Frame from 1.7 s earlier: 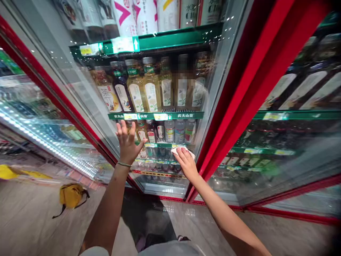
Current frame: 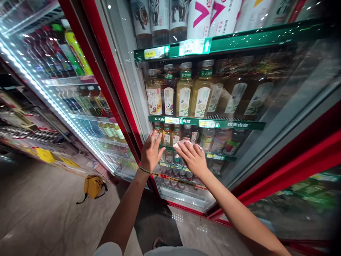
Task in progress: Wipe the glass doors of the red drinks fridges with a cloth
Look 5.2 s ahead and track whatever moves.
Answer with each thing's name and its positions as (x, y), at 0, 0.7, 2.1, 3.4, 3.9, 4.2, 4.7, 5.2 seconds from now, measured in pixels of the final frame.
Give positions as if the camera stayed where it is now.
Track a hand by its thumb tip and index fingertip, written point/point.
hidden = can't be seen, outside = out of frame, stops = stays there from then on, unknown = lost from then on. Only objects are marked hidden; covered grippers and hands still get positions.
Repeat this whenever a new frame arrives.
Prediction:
white cleaning cloth: (185, 145) (150, 137) (171, 152) (155, 167) (161, 151) (166, 151) (174, 133) (176, 124)
left hand: (164, 147)/(162, 134) (141, 149)/(137, 138) (157, 160)/(154, 148) (143, 171)/(141, 160) (146, 168)/(144, 157) (150, 159)/(148, 148) (158, 154)/(154, 143) (161, 146)/(157, 134)
right hand: (184, 152)/(174, 144) (152, 145)/(141, 138) (174, 156)/(163, 151) (158, 170)/(150, 166) (162, 160)/(154, 153) (167, 157)/(159, 150) (173, 146)/(165, 138) (175, 141)/(167, 131)

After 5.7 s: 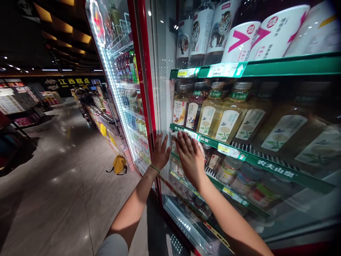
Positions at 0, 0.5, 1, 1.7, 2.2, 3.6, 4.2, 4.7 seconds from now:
white cleaning cloth: (186, 139) (191, 143) (196, 132) (192, 111) (190, 113) (163, 120) (176, 139) (199, 127)
left hand: (170, 147)/(167, 136) (171, 124)/(172, 111) (175, 118)/(175, 103) (168, 113)/(173, 104) (164, 109)/(170, 100) (146, 116)/(147, 107) (153, 121)/(154, 114) (172, 124)/(174, 115)
right hand: (182, 151)/(174, 137) (187, 150)/(178, 137) (188, 149)/(180, 136) (186, 129)/(179, 112) (184, 120)/(176, 100) (163, 129)/(153, 116) (173, 148)/(162, 136) (191, 146)/(183, 132)

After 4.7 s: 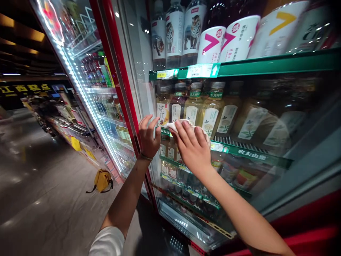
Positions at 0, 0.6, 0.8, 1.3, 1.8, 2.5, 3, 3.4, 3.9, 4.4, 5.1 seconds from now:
white cleaning cloth: (186, 128) (210, 166) (271, 133) (296, 165) (289, 189) (252, 197) (238, 208) (230, 209) (246, 179) (270, 177) (159, 145)
left hand: (159, 128)/(159, 119) (190, 132)/(202, 124) (197, 134)/(210, 125) (222, 152)/(242, 146) (233, 159)/(262, 155) (234, 160)/(252, 153) (199, 169)/(206, 161) (191, 171)/(193, 162) (194, 172)/(197, 164) (163, 155)/(167, 148) (139, 146)/(137, 138)
right hand: (181, 149)/(171, 135) (202, 170)/(194, 158) (235, 152)/(242, 135) (264, 174)/(296, 165) (270, 187)/(304, 183) (236, 199)/(239, 187) (223, 207)/(224, 198) (219, 207)/(215, 199) (227, 182)/(233, 170) (244, 174)/(272, 167) (155, 153)/(150, 144)

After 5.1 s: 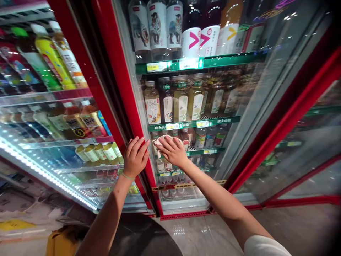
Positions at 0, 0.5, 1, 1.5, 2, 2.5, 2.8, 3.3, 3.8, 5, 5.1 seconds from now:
white cleaning cloth: (164, 142) (243, 140) (186, 152) (161, 162) (234, 156) (182, 158) (158, 150) (158, 160) (200, 88) (158, 96) (182, 93)
left hand: (148, 151)/(151, 141) (177, 152)/(182, 144) (157, 161)/(162, 151) (148, 168)/(153, 158) (169, 166)/(175, 158) (153, 168)/(158, 159) (141, 166)/(145, 157) (135, 171)/(137, 161) (153, 151)/(155, 140) (153, 140)/(148, 130) (160, 136)/(156, 126)
right hand: (161, 152)/(155, 145) (234, 146)/(234, 138) (178, 160)/(176, 153) (159, 170)/(152, 165) (224, 161)/(229, 150) (172, 162)/(174, 154) (152, 158)/(149, 150) (155, 165)/(151, 159) (186, 107)/(186, 89) (155, 117)/(144, 101) (175, 114)/(169, 96)

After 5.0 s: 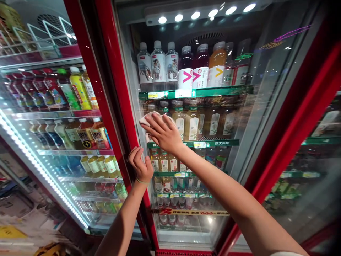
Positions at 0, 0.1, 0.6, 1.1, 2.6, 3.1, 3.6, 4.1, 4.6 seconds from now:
white cleaning cloth: (153, 120) (175, 119) (255, 131) (146, 148) (150, 178) (244, 178) (202, 130) (214, 135) (202, 126)
left hand: (146, 158)/(142, 149) (153, 155)/(150, 146) (160, 147)/(159, 137) (135, 152)/(137, 140) (154, 148)/(159, 140) (166, 151)/(166, 141) stops
right hand: (150, 137)/(141, 124) (168, 135)/(162, 121) (242, 138)/(260, 125) (144, 160)/(137, 149) (153, 186)/(142, 185) (228, 179)/(232, 168) (191, 143)/(189, 131) (205, 143)/(209, 130) (191, 139)/(193, 125)

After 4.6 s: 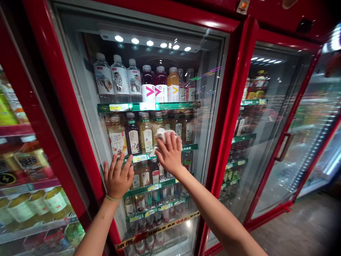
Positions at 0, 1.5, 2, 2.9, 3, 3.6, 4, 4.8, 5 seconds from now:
white cleaning cloth: (166, 137) (128, 205) (124, 212) (128, 195) (129, 210) (141, 208) (127, 215) (137, 204) (152, 163)
left hand: (131, 167)/(132, 158) (96, 215)/(103, 205) (93, 218)/(97, 203) (94, 199)/(105, 184) (97, 198)/(108, 183) (108, 191)/(113, 179) (114, 189)/(116, 177) stops
right hand: (157, 150)/(157, 137) (128, 214)/(119, 210) (120, 223)/(113, 219) (119, 208)/(116, 197) (122, 223)/(116, 215) (140, 216)/(132, 211) (122, 226)/(114, 221) (134, 214)/(127, 207) (143, 176)/(147, 162)

